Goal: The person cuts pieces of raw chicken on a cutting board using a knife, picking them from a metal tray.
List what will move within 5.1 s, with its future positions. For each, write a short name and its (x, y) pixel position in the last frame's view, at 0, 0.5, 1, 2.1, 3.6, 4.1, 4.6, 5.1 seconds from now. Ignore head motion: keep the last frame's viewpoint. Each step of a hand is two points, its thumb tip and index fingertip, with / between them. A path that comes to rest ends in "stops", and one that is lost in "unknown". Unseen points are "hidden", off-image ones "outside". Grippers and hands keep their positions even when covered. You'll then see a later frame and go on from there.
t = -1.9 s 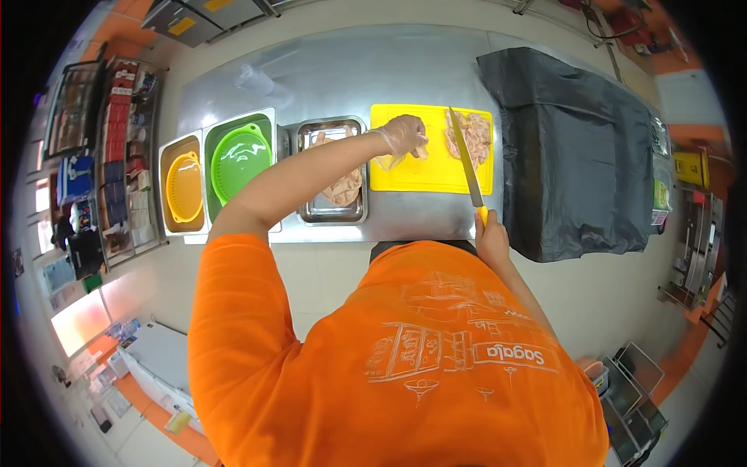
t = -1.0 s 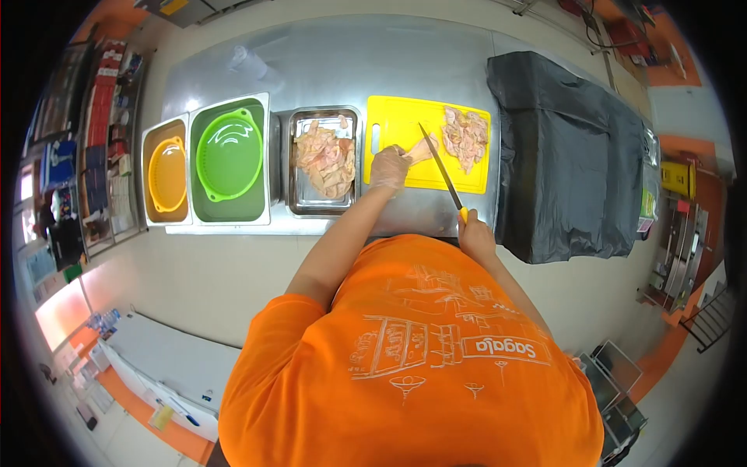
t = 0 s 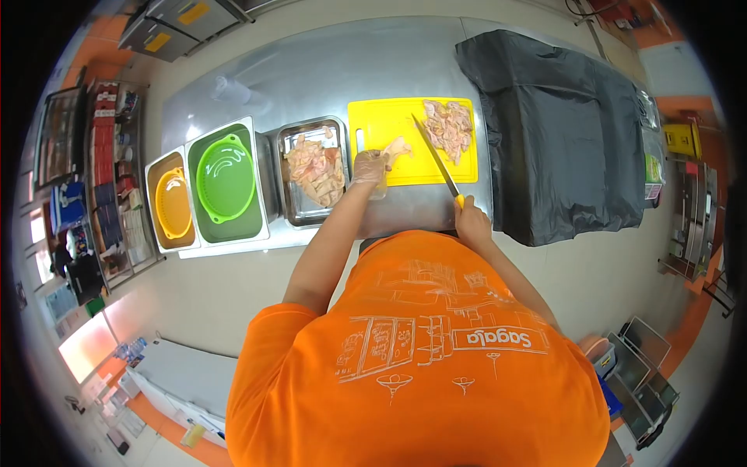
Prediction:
knife with yellow handle: (441, 165) (452, 163) (420, 161) (427, 151) (420, 169) (458, 158) (430, 169) (434, 172)
raw chicken piece: (396, 148) (413, 148) (404, 160) (407, 160) (401, 162) (425, 143) (412, 149) (407, 151)
left hand: (388, 153)/(388, 159) (410, 152)/(409, 156) (400, 169)/(394, 172) (407, 176)/(404, 183) (390, 170)/(385, 173) (415, 147)/(413, 151) (405, 155)/(398, 162) (410, 152)/(396, 158)
right hand: (456, 204)/(467, 207) (465, 209)/(475, 210) (448, 201)/(457, 197) (458, 176)/(460, 164) (447, 200)/(459, 200) (471, 204)/(480, 207) (450, 207)/(462, 209) (456, 209)/(468, 210)

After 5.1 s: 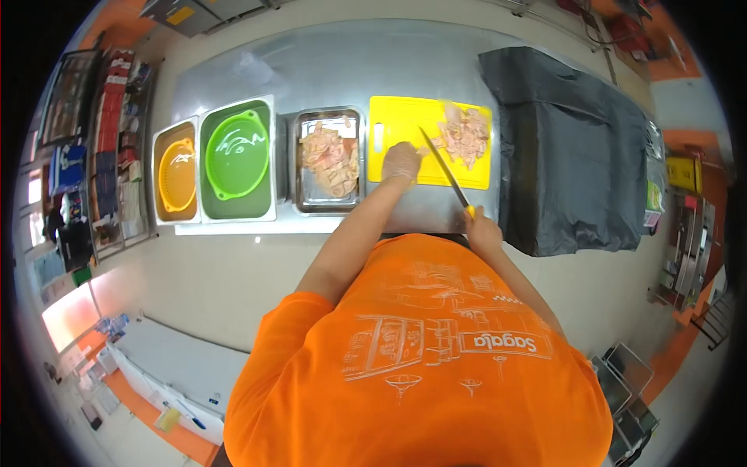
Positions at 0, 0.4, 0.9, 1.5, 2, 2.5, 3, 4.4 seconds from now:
knife with yellow handle: (448, 174) (437, 180) (451, 165) (435, 162) (441, 159) (456, 163) (464, 170) (461, 166)
left hand: (428, 151)/(412, 156) (393, 177)/(391, 159) (335, 166)/(328, 165) (312, 168)/(312, 163) (299, 157)/(298, 150) (327, 174)/(323, 173) (351, 159)/(348, 159) (397, 100)/(399, 99)
right hand: (466, 212)/(477, 215) (457, 220)/(468, 223) (460, 207)/(470, 211) (442, 204)/(452, 209) (450, 204)/(460, 207) (472, 203)/(481, 204) (482, 209)/(492, 212) (475, 207)/(485, 211)

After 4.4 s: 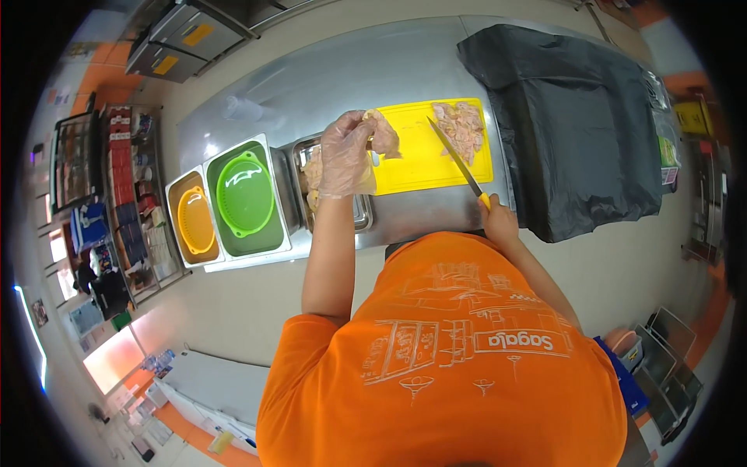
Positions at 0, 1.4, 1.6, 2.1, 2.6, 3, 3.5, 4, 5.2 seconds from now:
knife with yellow handle: (460, 163) (473, 157) (463, 165) (462, 172) (470, 168) (444, 169) (414, 137) (481, 175) (460, 180)
raw chicken piece: (383, 135) (430, 149) (427, 152) (428, 156) (429, 151) (417, 150) (409, 163) (409, 157) (409, 165)
left hand: (368, 121)/(371, 119) (429, 140)/(427, 153) (420, 149)/(414, 159) (425, 151)/(410, 153) (436, 151)/(420, 152) (419, 150)/(405, 150) (415, 146)/(404, 162) (410, 142)/(407, 139) (424, 141)/(407, 142)
right hand: (480, 203)/(492, 205) (491, 201)/(500, 204) (484, 205)/(493, 206) (482, 211)/(493, 212) (488, 211)/(498, 212) (467, 210)/(476, 208) (436, 175)/(448, 171) (499, 219)/(508, 218) (483, 220)/(492, 217)

